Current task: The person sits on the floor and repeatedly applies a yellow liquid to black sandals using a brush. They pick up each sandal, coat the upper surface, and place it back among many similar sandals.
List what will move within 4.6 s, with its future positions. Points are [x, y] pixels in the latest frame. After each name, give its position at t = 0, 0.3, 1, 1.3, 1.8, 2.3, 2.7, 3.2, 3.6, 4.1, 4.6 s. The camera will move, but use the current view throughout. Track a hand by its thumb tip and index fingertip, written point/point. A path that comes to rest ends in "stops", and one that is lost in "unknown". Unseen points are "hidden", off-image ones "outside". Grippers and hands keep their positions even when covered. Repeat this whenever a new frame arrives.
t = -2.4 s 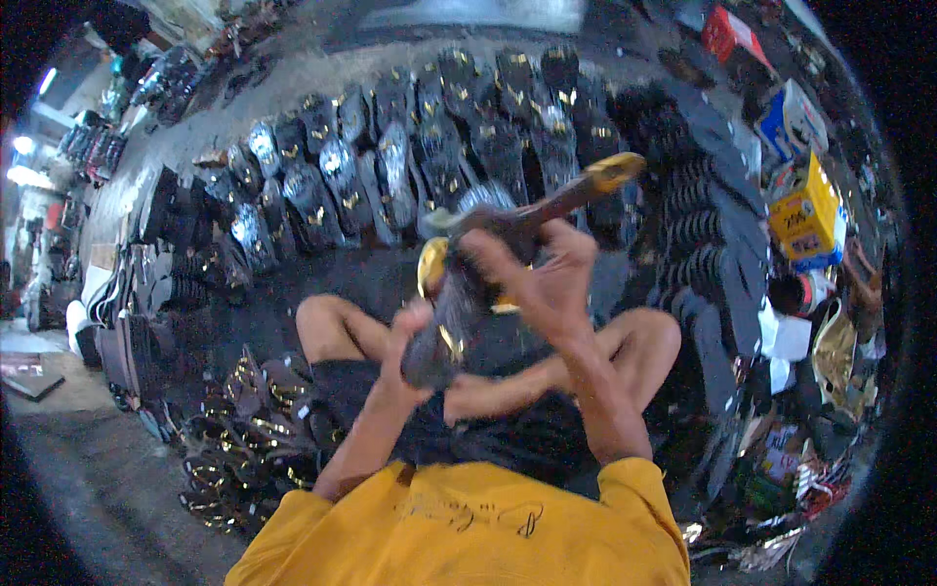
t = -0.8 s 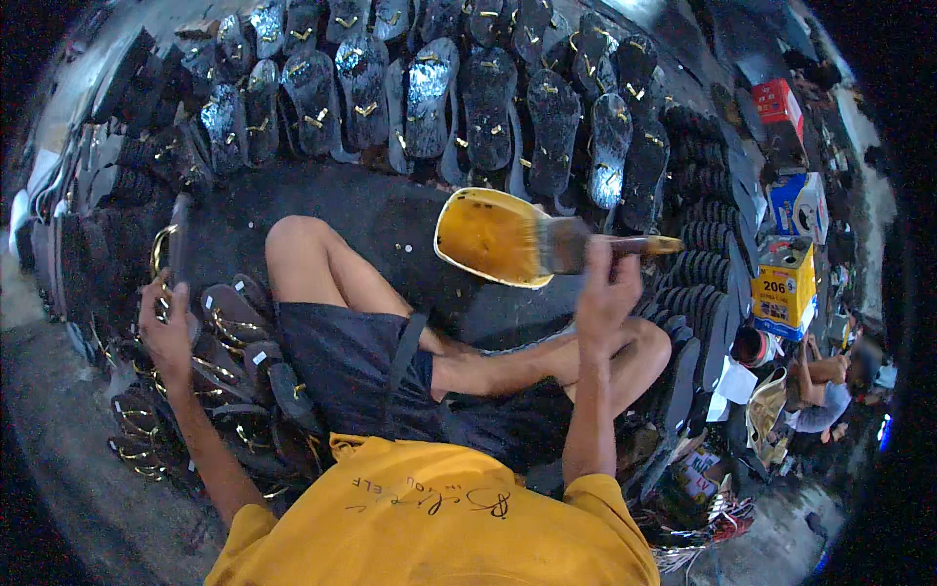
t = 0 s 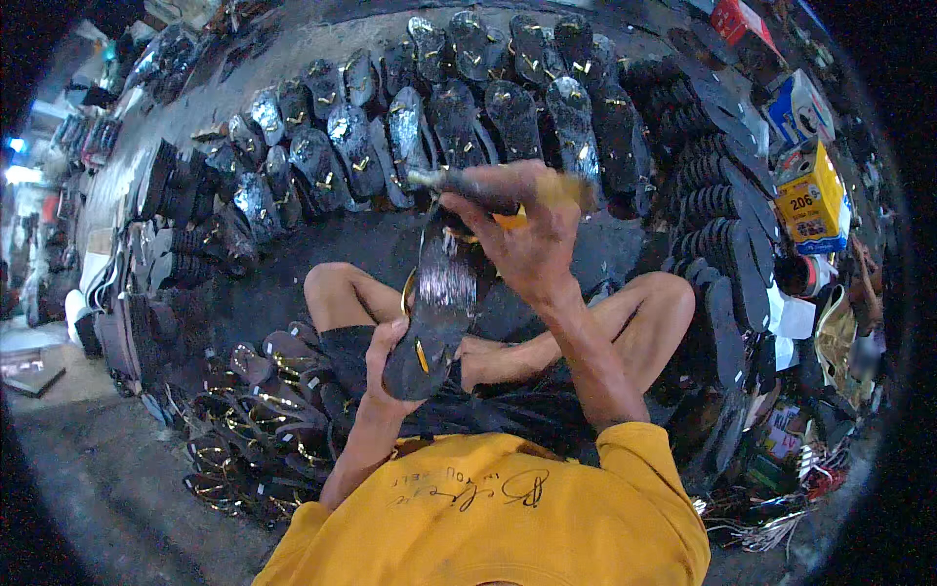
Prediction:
wide brush with yellow-tipped brown handle: [501, 185] [578, 170] [499, 254] [499, 295] [566, 242] [442, 374] [635, 211] [650, 202] [547, 216] [599, 224] [623, 222]
black sandal with gold strap: [436, 300] [434, 291] [449, 238] [417, 216] [430, 225] [346, 176] [368, 48] [373, 52] [378, 55] stops
black sandal with gold strap: hidden hidden hidden hidden hidden hidden hidden hidden [337, 407] [339, 359] [384, 368]
left hand: [388, 311]/[434, 301] [378, 322]/[426, 299] [405, 254]/[434, 233] [382, 252]/[409, 220] [370, 266]/[409, 230] [318, 207]/[332, 182] [354, 50]/[360, 50] [277, 174]/[284, 169] [340, 400]/[319, 405] [346, 366]/[329, 336] [371, 400]/[347, 381]
right hand: [455, 235]/[462, 214] [485, 224]/[507, 201] [446, 263]/[463, 244] [456, 284]/[480, 272] [478, 271]/[492, 256] [441, 357]/[445, 324] [614, 205]/[621, 205] [644, 195]/[647, 211] [542, 223]/[551, 214] [592, 217]/[597, 215] [614, 225]/[624, 208]

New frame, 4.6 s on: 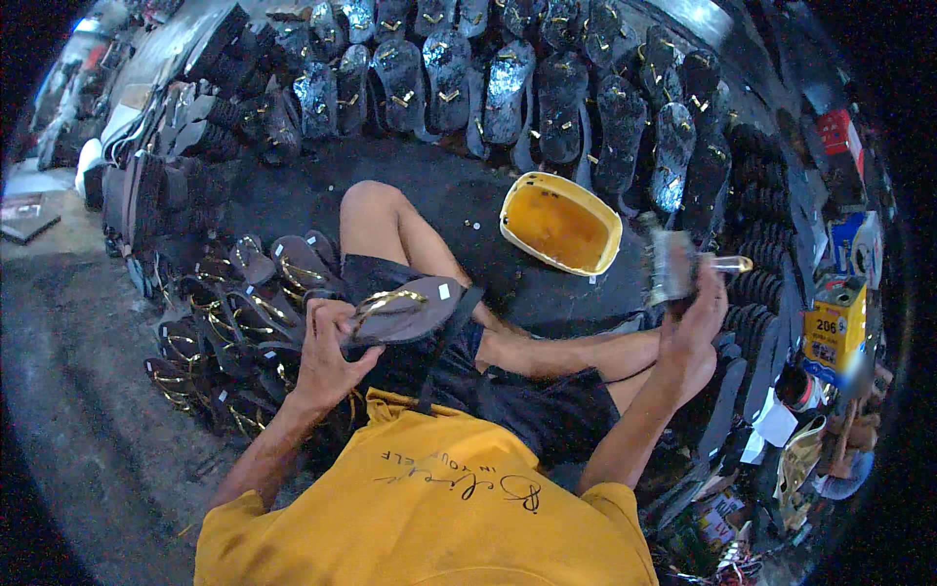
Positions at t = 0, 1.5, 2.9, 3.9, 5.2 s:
wide brush with yellow-tipped brown handle: [688, 268] [701, 187] [467, 382] [678, 228] [684, 261]
black sandal with gold strap: [398, 312] [474, 277] [515, 191] [478, 1] [478, 1]
left hand: [376, 344]/[358, 317] [412, 277]/[472, 269] [475, 218]/[506, 188] [368, 19]/[368, 16] [381, 295]/[388, 263]
right hand: [680, 267]/[694, 256] [636, 187]/[661, 181] [503, 310]/[534, 279] [652, 209]/[659, 212] [698, 255]/[693, 247]

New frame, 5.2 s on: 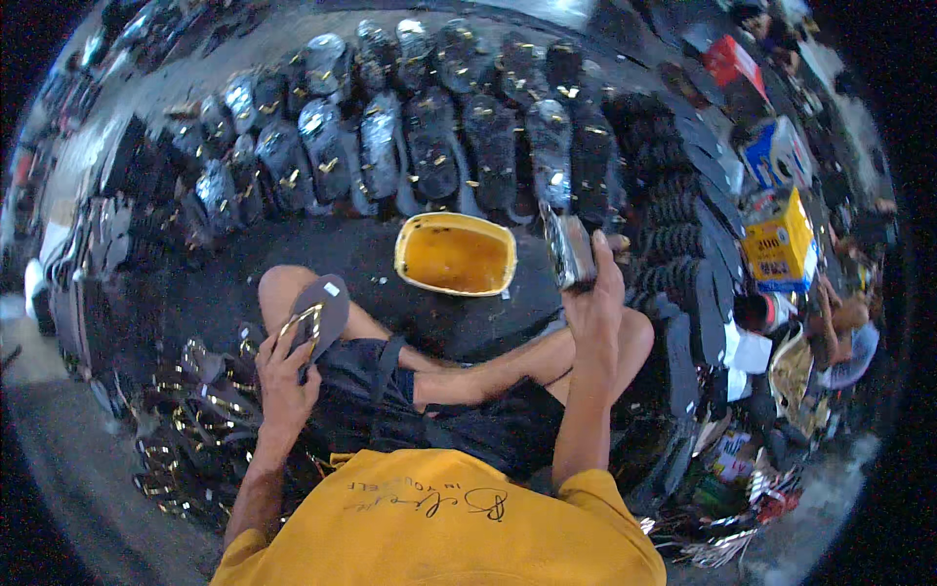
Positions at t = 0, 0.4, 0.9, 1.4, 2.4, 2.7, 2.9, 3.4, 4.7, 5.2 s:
wide brush with yellow-tipped brown handle: [580, 249] [424, 268] [549, 207] [388, 394] [548, 242] [467, 320] [445, 336] [523, 249] [501, 242] [562, 266]
black sandal with gold strap: [312, 325] [387, 293] [381, 312] [383, 267] [398, 249] [394, 242] [402, 238] [421, 283] hidden [279, 83]
black sandal with gold strap: hidden hidden hidden hidden hidden hidden hidden hidden [257, 353] [276, 295]
left hand: [313, 369]/[310, 339] [327, 311]/[365, 298] [319, 332]/[369, 309] [330, 280]/[371, 266] [335, 279]/[367, 250] [345, 285]/[363, 242] [351, 284]/[377, 252] [370, 287]/[400, 263] [269, 361]/[260, 364] [278, 343]/[267, 315]
right hand: [592, 238]/[585, 233] [412, 275]/[431, 254] [476, 215]/[499, 203] [387, 386]/[396, 367] [462, 268]/[478, 260] [418, 325]/[436, 309] [406, 311]/[431, 297] [454, 271]/[466, 257] [498, 247]/[511, 238] [554, 255]/[557, 258]

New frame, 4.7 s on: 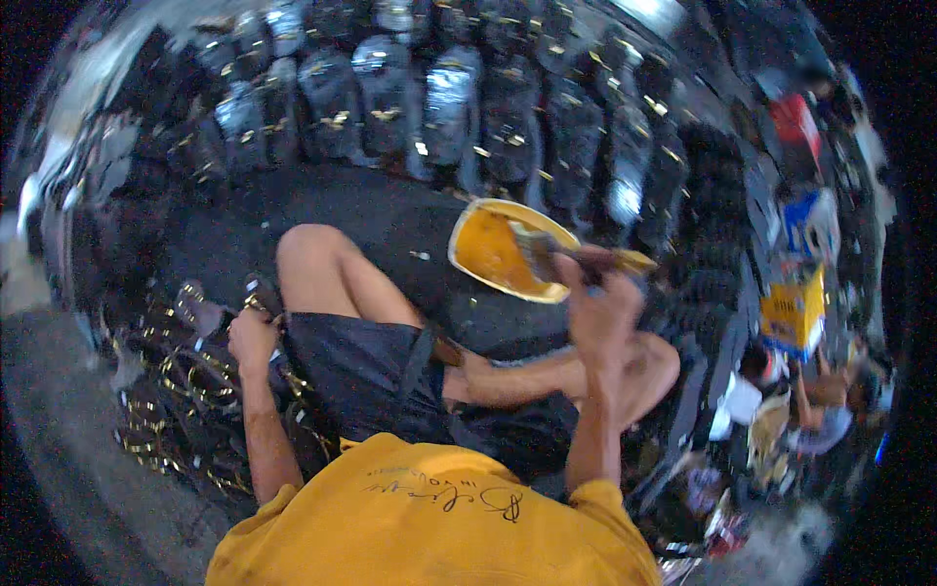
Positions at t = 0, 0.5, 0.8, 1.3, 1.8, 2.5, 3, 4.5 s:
wide brush with yellow-tipped brown handle: [574, 258] [617, 293] [665, 296] [492, 371] [573, 331] [578, 355] [625, 270] [553, 255]
black sandal with gold strap: [261, 305] [309, 266] [375, 284] [461, 313] [500, 303] [526, 267] [525, 314] hidden
left hand: [273, 316]/[263, 317] [300, 315]/[291, 281] [349, 329]/[358, 295] [366, 308]/[434, 305] [418, 308]/[443, 268] [428, 262]/[472, 235] [459, 295]/[493, 266] [312, 400]/[299, 382]
right hand: [570, 263]/[584, 256] [615, 282]/[613, 282] [654, 292]/[664, 284] [496, 336]/[523, 324] [522, 339]/[541, 325] [498, 377]/[515, 357] [602, 256]/[618, 254] [550, 260]/[562, 257]

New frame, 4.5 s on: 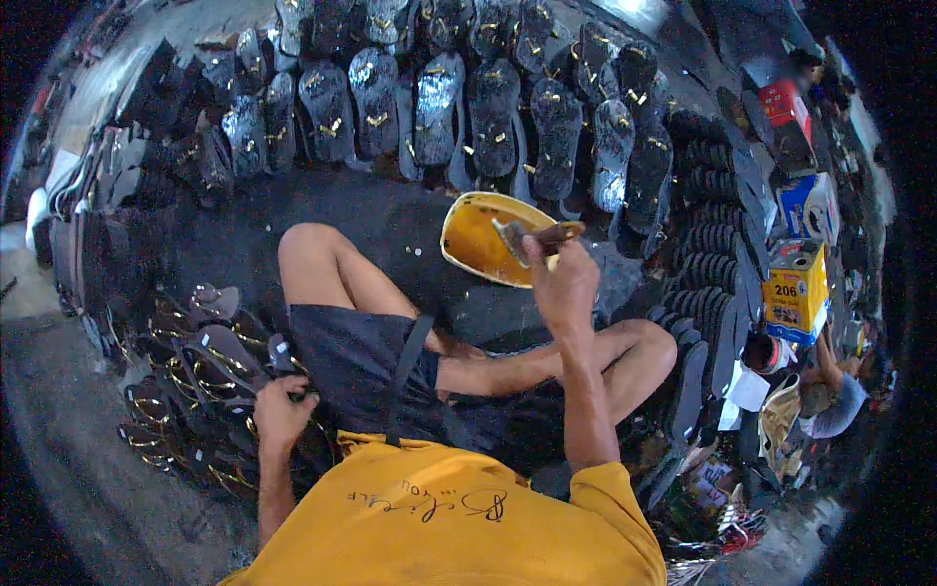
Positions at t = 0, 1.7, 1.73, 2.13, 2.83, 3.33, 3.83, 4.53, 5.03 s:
wide brush with yellow-tipped brown handle: [536, 237] [630, 227] [600, 244] [423, 409] [611, 257] [646, 221] [608, 200] [539, 236] [577, 287]
black sandal with gold strap: [290, 374] [434, 310] [428, 311] [443, 256] [467, 240] [200, 61] [250, 59] [254, 49] [259, 39]
black sandal with gold strap: hidden hidden hidden hidden hidden hidden hidden [253, 333] [319, 305]
left hand: [314, 393]/[301, 377] [351, 329]/[411, 303] [350, 330]/[413, 305] [398, 267]/[438, 242] [405, 243]/[441, 219] [194, 78]/[205, 56] [237, 62]/[238, 60] [271, 335]/[262, 349] [328, 349]/[323, 326]
right hand: [532, 243]/[545, 239] [538, 242]/[559, 234] [522, 258]/[544, 243] [433, 382]/[442, 370] [513, 275]/[531, 258] [612, 207]/[624, 201] [578, 193]/[589, 197] [529, 240]/[545, 236] [583, 277]/[589, 279]

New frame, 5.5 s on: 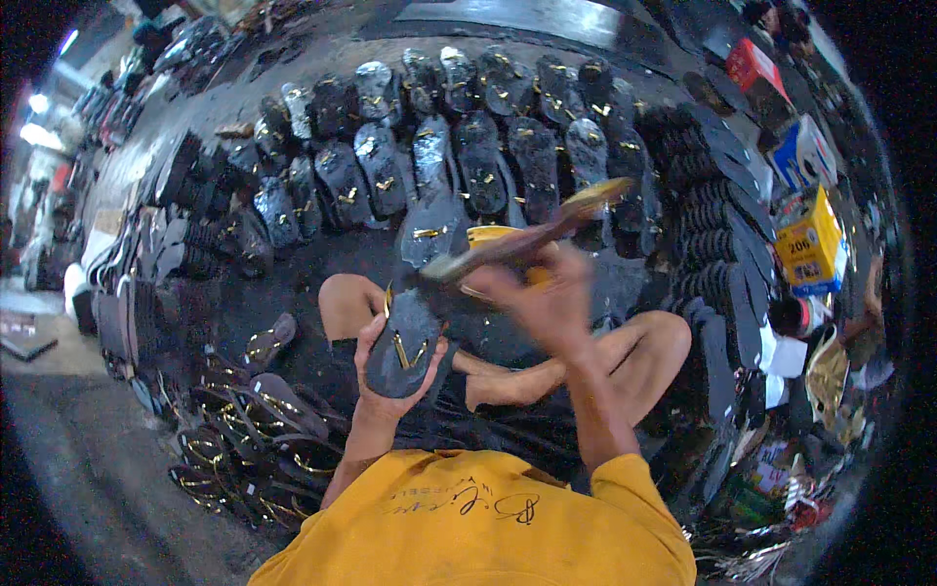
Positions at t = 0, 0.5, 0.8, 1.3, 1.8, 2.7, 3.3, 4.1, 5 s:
wide brush with yellow-tipped brown handle: [520, 243] [587, 206] [601, 202] [455, 366] [544, 291] [574, 223] [596, 192] [526, 271] [538, 234]
black sandal with gold strap: [416, 296] [429, 308] [437, 295] [436, 252] [438, 236] [198, 137] [249, 145] stops
black sandal with gold strap: hidden hidden hidden hidden hidden hidden hidden [204, 371] [433, 288]
left hand: [374, 321]/[409, 306] [414, 346]/[434, 324] [399, 325]/[434, 301] [433, 263]/[446, 245] [403, 262]/[440, 245] [183, 157]/[189, 145] [232, 180]/[234, 179] [212, 365]/[205, 372] [395, 316]/[436, 296]
right hand: [488, 284]/[502, 257] [507, 232]/[526, 216] [519, 230]/[540, 214] [446, 342]/[458, 317] [500, 282]/[515, 274] [547, 222]/[556, 222] [587, 203]/[607, 195] [529, 270]/[539, 268] [506, 273]/[524, 249]

